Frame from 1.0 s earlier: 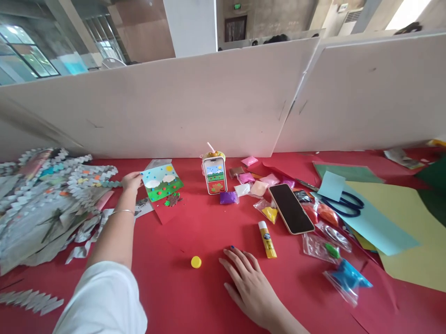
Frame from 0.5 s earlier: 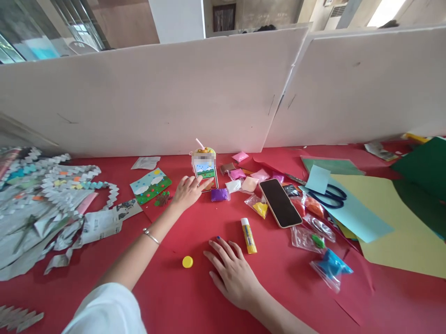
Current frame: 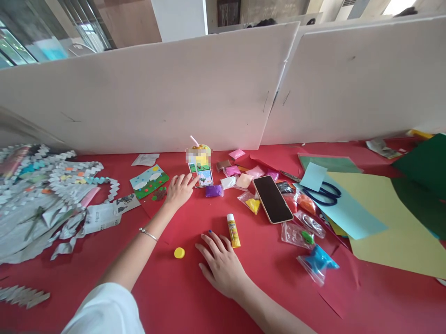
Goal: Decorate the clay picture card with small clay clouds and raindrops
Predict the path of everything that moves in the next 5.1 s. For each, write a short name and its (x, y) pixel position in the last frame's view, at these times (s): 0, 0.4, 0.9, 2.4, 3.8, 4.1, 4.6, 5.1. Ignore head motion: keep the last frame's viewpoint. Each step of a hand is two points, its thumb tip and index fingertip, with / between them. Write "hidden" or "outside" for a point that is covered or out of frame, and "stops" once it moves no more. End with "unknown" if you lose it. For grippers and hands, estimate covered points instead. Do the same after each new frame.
large pale yellow paper sheet: (387, 218) (387, 218) (387, 218) (387, 218) (402, 204) (389, 190) (379, 184) (390, 197)
left hand: (189, 187)/(200, 176) (192, 188)/(202, 176) (195, 187)/(203, 175) (222, 199)/(225, 184) (200, 181)/(198, 164) (200, 185)/(202, 171) (198, 182)/(200, 166) (199, 197)/(206, 187)
right hand: (201, 263)/(196, 245) (201, 263)/(198, 244) (213, 266)/(203, 256) (381, 232)/(358, 220) (356, 212)/(366, 220) (363, 206)/(377, 213) (385, 196)/(389, 198) (367, 219)/(369, 221)

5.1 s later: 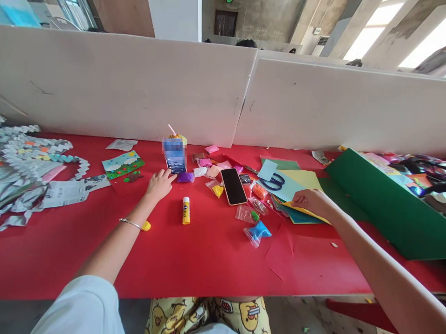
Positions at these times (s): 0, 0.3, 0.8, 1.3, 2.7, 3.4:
bright yellow paper sheet: hidden (302, 196) (323, 177) (317, 151) (207, 238) (207, 236)
large pale yellow paper sheet: (308, 187) (302, 179) (296, 177) (325, 209) stops
left hand: (170, 182)/(178, 175) (171, 182)/(178, 175) (169, 178)/(174, 163) (172, 172)/(173, 156) (176, 178)/(178, 171) (176, 173)/(180, 159)
right hand: (293, 203)/(295, 205) (300, 193)/(306, 196) (341, 161)/(344, 160) (395, 123)/(393, 112) (194, 302)/(193, 299) (196, 294)/(198, 293)

